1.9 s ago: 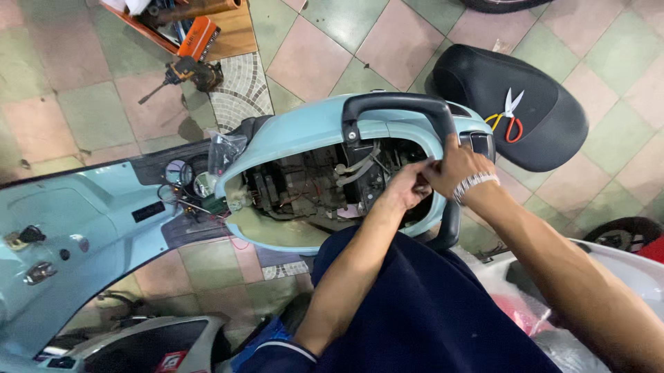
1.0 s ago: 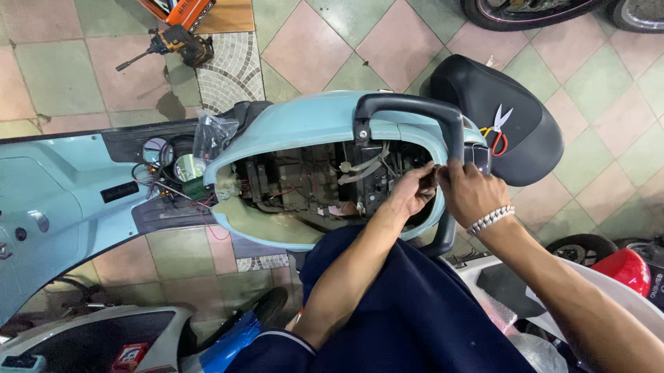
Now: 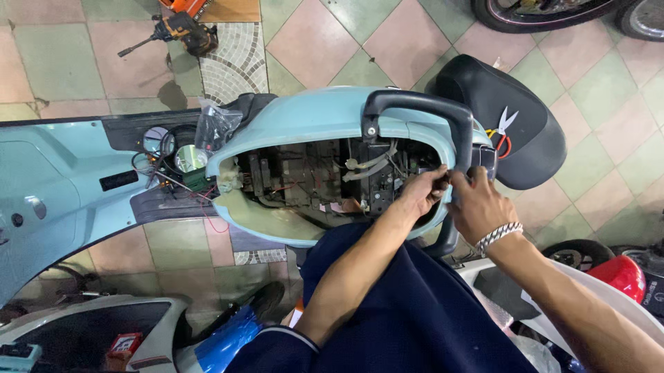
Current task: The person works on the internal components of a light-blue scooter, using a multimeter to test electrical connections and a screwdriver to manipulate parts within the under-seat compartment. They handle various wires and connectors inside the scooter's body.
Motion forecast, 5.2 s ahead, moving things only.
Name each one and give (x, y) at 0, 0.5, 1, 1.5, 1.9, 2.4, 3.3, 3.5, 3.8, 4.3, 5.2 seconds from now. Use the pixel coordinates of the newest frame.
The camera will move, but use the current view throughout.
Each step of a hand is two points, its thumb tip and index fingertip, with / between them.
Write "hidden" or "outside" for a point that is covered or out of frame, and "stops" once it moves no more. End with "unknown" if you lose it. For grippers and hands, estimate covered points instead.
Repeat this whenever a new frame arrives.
orange and black screwdriver: (448, 179) (451, 174) (446, 174) (449, 175) (448, 175) (450, 176) (444, 171) (443, 168) (444, 167) (448, 164) (446, 170)
left hand: (442, 165)/(445, 172) (444, 163)/(444, 171) (445, 163)/(443, 173) (438, 167)/(443, 173) (440, 165)/(443, 174) (441, 168)/(446, 174) (396, 195)/(400, 207) (393, 196)/(397, 207) (387, 195)/(391, 205) (387, 196)/(390, 205) (387, 193)/(386, 202)
right hand: (441, 199)/(464, 168) (455, 187)/(458, 171) (444, 182)/(455, 169) (455, 170)/(470, 168) (456, 168)/(465, 166) (452, 181)/(467, 171) (444, 188)/(462, 166) (452, 179)/(457, 171) (455, 184)/(453, 166) (454, 175)/(472, 174) (445, 185)/(473, 169)

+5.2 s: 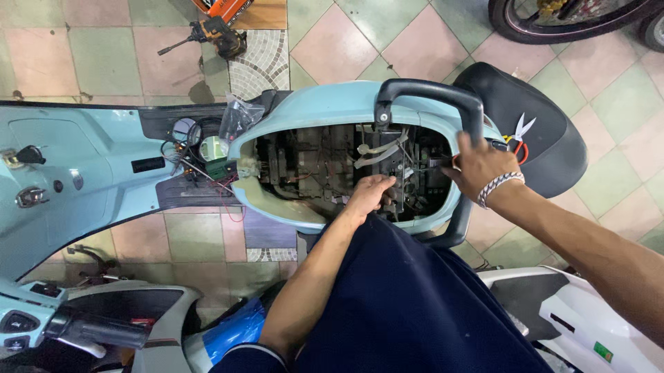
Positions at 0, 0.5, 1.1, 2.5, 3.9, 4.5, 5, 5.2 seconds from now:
orange and black screwdriver: (452, 164) (448, 161) (447, 157) hidden (261, 181) stops
green multimeter: (217, 169) (217, 169) (217, 169) (217, 169) (225, 159) (233, 150) stops
left hand: (392, 179)/(392, 188) (391, 177)/(391, 187) (393, 176)/(393, 186) (288, 217)/(281, 218) (251, 168)/(236, 180) (261, 167)/(247, 161) (241, 181)/(241, 182) (239, 173)/(233, 174)
right hand: (449, 168)/(477, 154) (446, 171)/(465, 153) (456, 164)/(464, 151) (303, 226)/(301, 206) (308, 213)/(310, 198) (308, 211)/(313, 199) (304, 214)/(307, 201) (302, 213)/(304, 200)

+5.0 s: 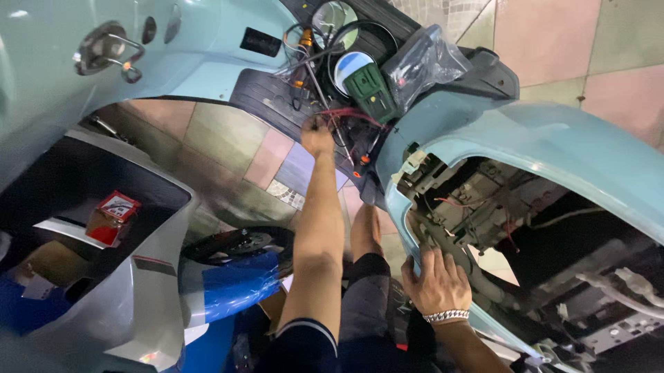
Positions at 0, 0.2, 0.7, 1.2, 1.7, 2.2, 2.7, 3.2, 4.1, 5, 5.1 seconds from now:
small black electrical component: (316, 122) (317, 112) (308, 109) (297, 108) (301, 107) (308, 153) (422, 243) (535, 349) (493, 305) (510, 313) (543, 342)
left hand: (321, 116)/(318, 115) (328, 107)/(319, 101) (322, 102)/(311, 106) (309, 100)/(307, 103) (311, 103)/(308, 100) (315, 139)/(313, 140) (429, 218)/(427, 229) (549, 356)/(540, 343) (515, 306)/(489, 298) (529, 316)/(509, 313) (559, 344)/(542, 334)
right hand: (410, 258)/(427, 249) (410, 258)/(427, 248) (412, 255)/(431, 241) (411, 251)/(428, 241) (407, 253)/(424, 242) (402, 260)/(417, 244) (445, 356)/(463, 347) outside outside outside (526, 372)/outside

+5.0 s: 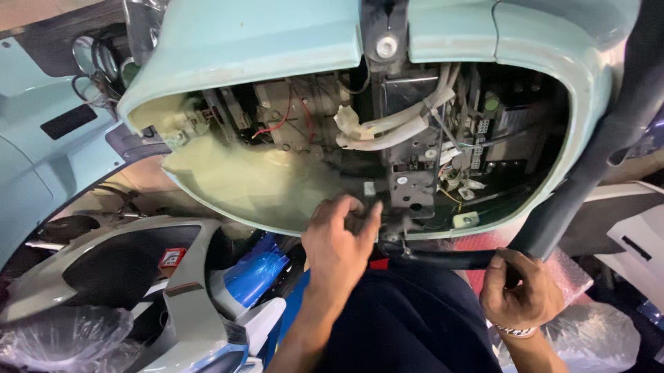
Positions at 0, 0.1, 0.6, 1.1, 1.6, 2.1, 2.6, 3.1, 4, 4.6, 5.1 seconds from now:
small black electrical component: (356, 220) (393, 233) hidden hidden hidden hidden hidden (460, 168) hidden hidden hidden
wire harness with connector: (452, 193) (452, 193) (452, 193) (438, 199) (425, 205) (412, 211) (428, 229) (425, 242) (428, 254) (431, 253) (424, 255)
left hand: (384, 208)/(364, 217) (412, 225)/(401, 222) (423, 211)/(427, 222) (389, 192)/(381, 194) (416, 186)/(407, 186) (406, 217)/(407, 203) (440, 227)/(443, 196) (452, 185)/(451, 157) (421, 213)/(422, 191) (401, 224)/(414, 201) (479, 163)/(453, 140)
right hand: (499, 255)/(506, 252) (497, 254)/(505, 251) (483, 258)/(491, 257) (473, 266)/(479, 260) (452, 262)/(454, 229) (411, 210)/(411, 212) (420, 222)/(413, 218) (407, 254)/(401, 251) (412, 275)/(402, 267) (415, 272)/(411, 262) (415, 275)/(406, 265)

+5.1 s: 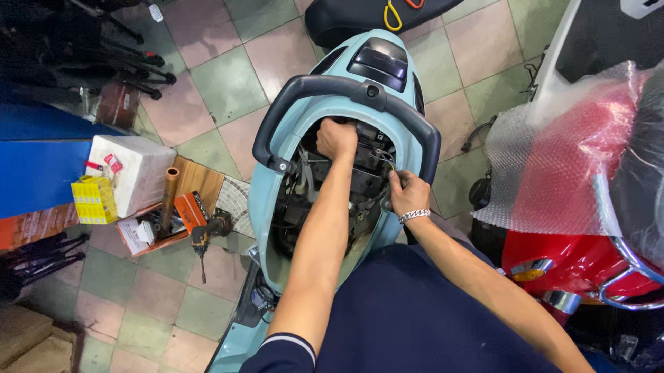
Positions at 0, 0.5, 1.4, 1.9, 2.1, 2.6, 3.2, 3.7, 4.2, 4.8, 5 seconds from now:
small black electrical component: hidden hidden (370, 150) (360, 154) (355, 152) (359, 153) (358, 154) (349, 149) (352, 145) (364, 141) (362, 143)
wire harness with connector: (388, 163) (388, 160) (386, 155) (382, 155) (376, 157) (378, 156) (378, 154) (371, 153) (370, 147) (377, 147) (375, 149)
left hand: (350, 117)/(336, 125) (377, 147)/(367, 134) (375, 156)/(378, 150) (370, 152)/(369, 148) (364, 150)/(359, 151) (368, 151)/(363, 152) (369, 153)/(360, 152) (348, 151)/(355, 144) (352, 135)/(357, 149) (369, 140)/(365, 133) (369, 142)/(363, 135)
right hand: (391, 172)/(393, 177) (391, 166)/(394, 169) (397, 158)/(396, 156) (392, 155)/(400, 151) (385, 149)/(389, 144) (390, 155)/(394, 152) (383, 147)/(389, 144) (386, 143)/(388, 145) (378, 147)/(377, 146) stops

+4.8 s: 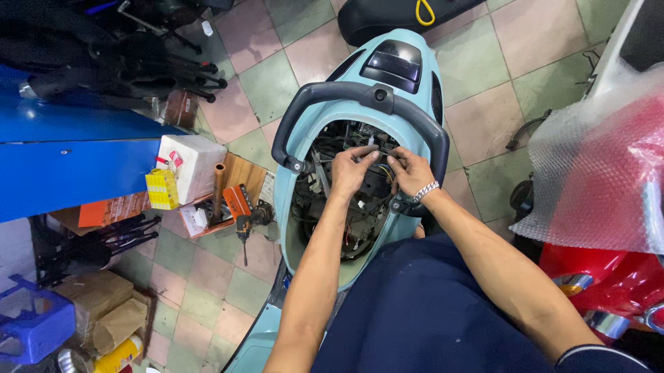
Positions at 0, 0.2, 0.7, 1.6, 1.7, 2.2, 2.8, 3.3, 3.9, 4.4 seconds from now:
left hand: (376, 154)/(373, 148) (377, 157)/(371, 150) (382, 152)/(376, 147) (389, 143)/(391, 135) (390, 141)/(392, 136) (389, 134)/(393, 137) (387, 143)/(392, 142) (386, 142)/(390, 140) (389, 143)/(390, 140) (392, 146)/(390, 144)
right hand: (388, 160)/(389, 157) (388, 161)/(388, 159) (384, 197)/(389, 177) (385, 200)/(401, 170) (386, 200)/(402, 170) (379, 196)/(399, 171) (382, 196)/(401, 170) (380, 195)/(398, 171) (382, 199)/(397, 173) (384, 200)/(401, 174)

